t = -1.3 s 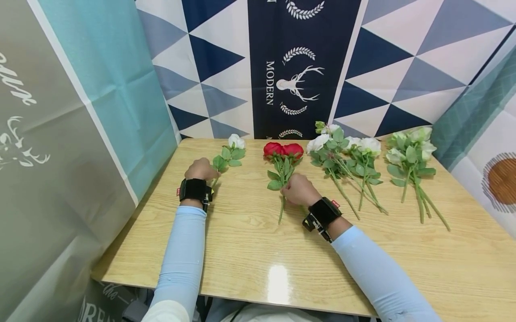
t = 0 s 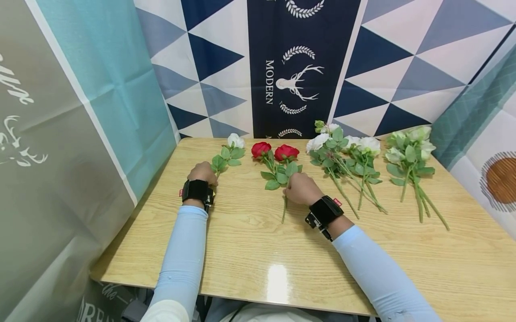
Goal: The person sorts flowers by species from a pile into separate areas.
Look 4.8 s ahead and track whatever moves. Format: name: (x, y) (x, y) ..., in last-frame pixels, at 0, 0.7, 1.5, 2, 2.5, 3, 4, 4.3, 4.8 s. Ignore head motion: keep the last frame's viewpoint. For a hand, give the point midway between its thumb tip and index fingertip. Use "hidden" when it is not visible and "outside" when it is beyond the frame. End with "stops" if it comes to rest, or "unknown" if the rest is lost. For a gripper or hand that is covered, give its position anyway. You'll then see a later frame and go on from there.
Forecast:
white rose with leafy stem: (223, 165) (218, 160) (237, 138) (267, 141) (285, 150) (287, 145) (288, 132) (294, 128) (373, 105)
left hand: (222, 181) (218, 180) (243, 159) (269, 169) (287, 181) (284, 177) (287, 167) (294, 160) (269, 142)
right hand: (297, 193) (309, 178) (309, 160) (294, 162) (291, 162) (291, 162) (287, 158) (293, 154) (369, 131)

